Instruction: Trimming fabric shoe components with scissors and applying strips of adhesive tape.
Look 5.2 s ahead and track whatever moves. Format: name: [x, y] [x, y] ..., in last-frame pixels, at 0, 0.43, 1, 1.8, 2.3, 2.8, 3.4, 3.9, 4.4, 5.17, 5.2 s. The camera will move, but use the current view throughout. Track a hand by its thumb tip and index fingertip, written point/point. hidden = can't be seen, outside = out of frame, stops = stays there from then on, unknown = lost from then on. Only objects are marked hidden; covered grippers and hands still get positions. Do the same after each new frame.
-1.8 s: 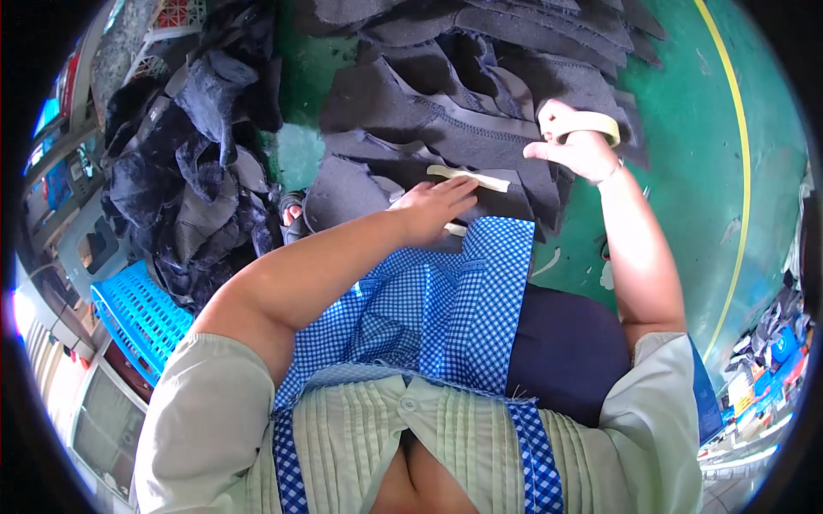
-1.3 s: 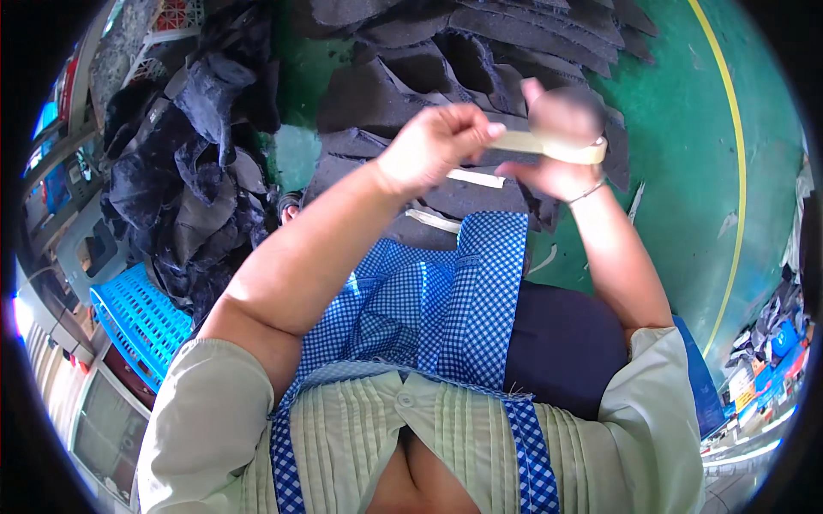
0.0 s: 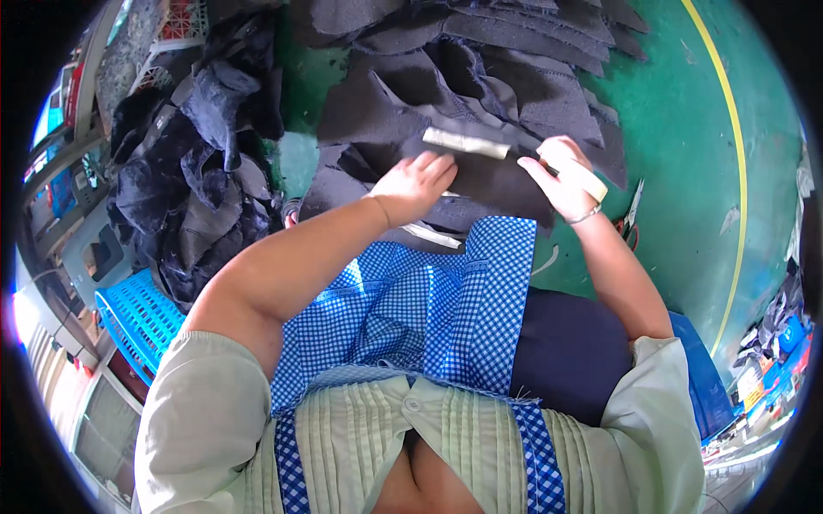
roll of cream adhesive tape: [577, 176] [560, 188] [588, 176] [555, 153] [584, 193] [594, 202] [553, 197] [578, 175] [575, 195] [607, 202] [607, 206]
stack of dark grey fabric shoe pieces: [437, 164] [433, 164] [433, 164] [433, 164] [415, 174] [443, 161] stops
left hand: [436, 195]/[454, 171] [486, 188]/[469, 182] [497, 127]/[481, 135] [448, 174]/[481, 151] [438, 230]/[435, 197] [531, 173]/[518, 177] [490, 137]/[470, 130] [456, 180]/[491, 157] [479, 158]/[467, 137] [492, 120]/[479, 156] [499, 123]/[485, 159]
right hand: [524, 161]/[546, 166] [496, 208]/[524, 127] [576, 154]/[585, 118] [518, 174]/[529, 171] [529, 186]/[560, 179] [532, 210]/[584, 150] [525, 173]/[535, 179] [533, 188]/[543, 186] [533, 187]/[533, 182] [566, 181]/[556, 178] [567, 185]/[558, 182]

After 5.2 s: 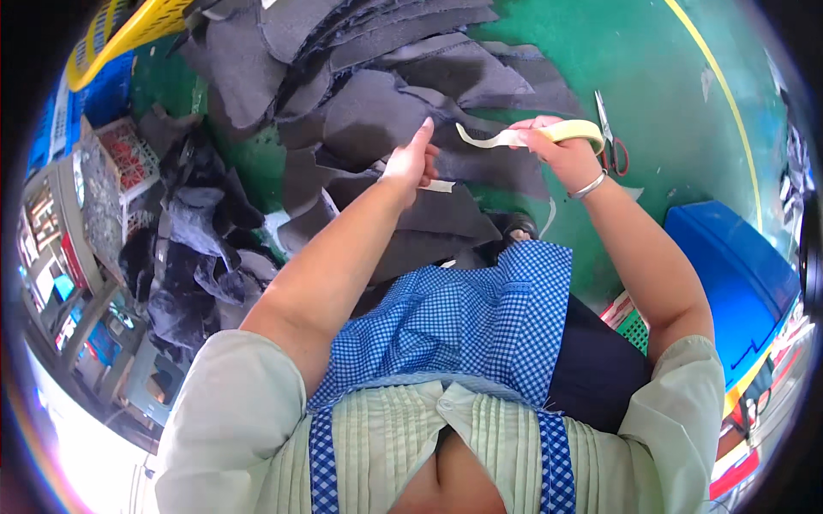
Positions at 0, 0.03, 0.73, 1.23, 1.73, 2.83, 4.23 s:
roll of cream adhesive tape: [570, 135] [572, 139] [551, 170] [548, 151] [485, 107] [503, 115] [574, 145]
stack of dark grey fabric shoe pieces: [392, 180] [392, 180] [392, 180] [392, 180] [392, 180] [392, 180] [397, 199]
left hand: [429, 117]/[440, 153] [436, 116]/[446, 153] [469, 129]/[462, 118] [451, 180]/[471, 148] [441, 148]/[436, 131] [411, 93]/[396, 98] [419, 198]/[408, 185]
right hand: [520, 137]/[511, 138] [523, 140]/[514, 141] [516, 147]/[525, 155] [517, 168]/[529, 161] [453, 102]/[455, 88] [476, 102]/[494, 58] [507, 133]/[535, 124]

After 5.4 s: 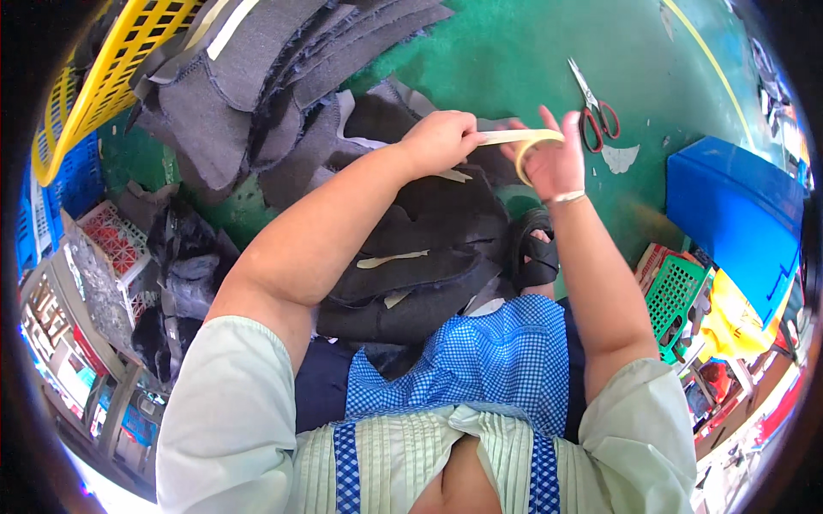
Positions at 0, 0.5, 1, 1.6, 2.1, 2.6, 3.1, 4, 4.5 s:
roll of cream adhesive tape: [540, 154] [547, 149] [544, 117] [556, 124] [646, 107] [561, 124] [567, 122] [576, 119] [576, 119]
stack of dark grey fabric shoe pieces: [411, 225] [411, 225] [411, 225] [411, 225] [411, 225] [411, 225] [397, 225] [403, 187] [359, 199]
left hand: [481, 142]/[463, 143] [462, 135]/[442, 139] [469, 185]/[479, 152] [461, 179]/[473, 145] [459, 177]/[473, 139] [449, 337]/[445, 340] [410, 304]/[426, 314] [373, 272]/[377, 275] [314, 311]/[311, 301]
right hand: [543, 123]/[541, 105] [503, 137]/[518, 139] [509, 148]/[524, 138] [509, 122]/[524, 126] [594, 105]/[615, 114] [528, 102]/[553, 91] [381, 220]/[368, 202] [469, 141]/[474, 141] [412, 139]/[421, 136]

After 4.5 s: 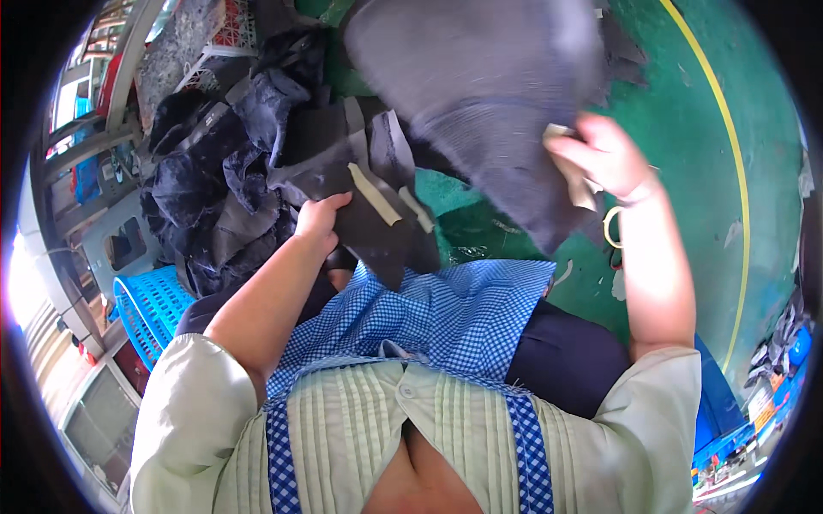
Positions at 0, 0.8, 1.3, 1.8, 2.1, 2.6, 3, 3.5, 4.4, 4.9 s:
stack of dark grey fabric shoe pieces: [437, 154] [467, 148] [416, 138] [468, 26] [432, 85] [423, 113] outside hidden outside outside
dark grey fur-lined fabric shoe piece: hidden [277, 21] [277, 21] [277, 21] [277, 21] [277, 21] hidden hidden [282, 76] [280, 68]
left hand: [347, 194]/[347, 188] [444, 164]/[439, 190] [424, 172]/[457, 167] [477, 27]/[482, 53] [423, 108]/[407, 112] [399, 157]/[410, 155] [123, 119]/[171, 76] unknown
right hand: [542, 140]/[543, 145] [551, 161]/[558, 134] [482, 187]/[471, 159] outside [502, 89]/[529, 69] [482, 150]/[471, 122] unknown

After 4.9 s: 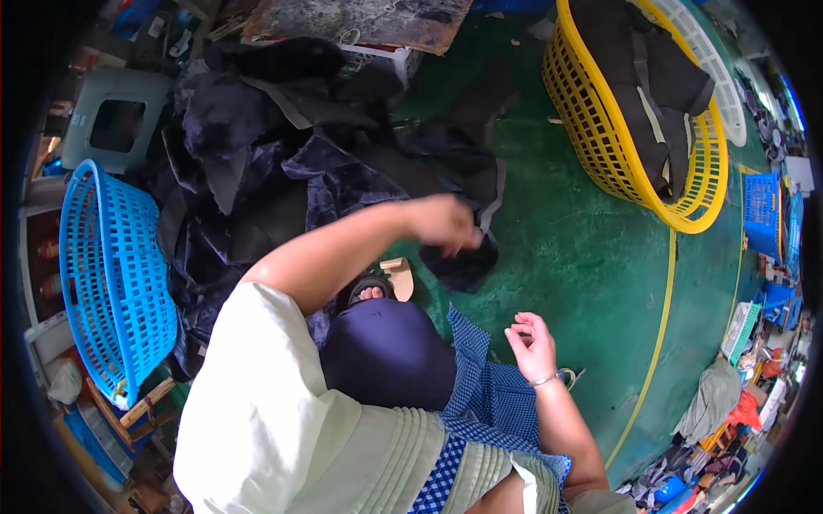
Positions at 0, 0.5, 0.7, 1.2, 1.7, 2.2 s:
red and black handled scissors: [575, 378] [575, 378] [575, 378] [575, 378] [575, 378] [557, 390]
dark grey fur-lined fabric shoe piece: [465, 173] [502, 156] [566, 286] [581, 312] [580, 303] [555, 298]
dark grey fur-lined fabric shoe piece: [373, 173] [373, 173] [373, 173] [462, 309] [476, 254] [456, 249]
left hand: [474, 236]/[458, 238] [504, 195]/[508, 194] [519, 308]/[530, 308] [491, 305]/[477, 308] [504, 268]/[498, 260] [494, 247]/[481, 243]
right hand: [507, 333]/[520, 317] [515, 341]/[525, 335] [550, 316]/[543, 309] [587, 324]/[585, 321] [582, 316]/[572, 315] [537, 398]/[549, 400]

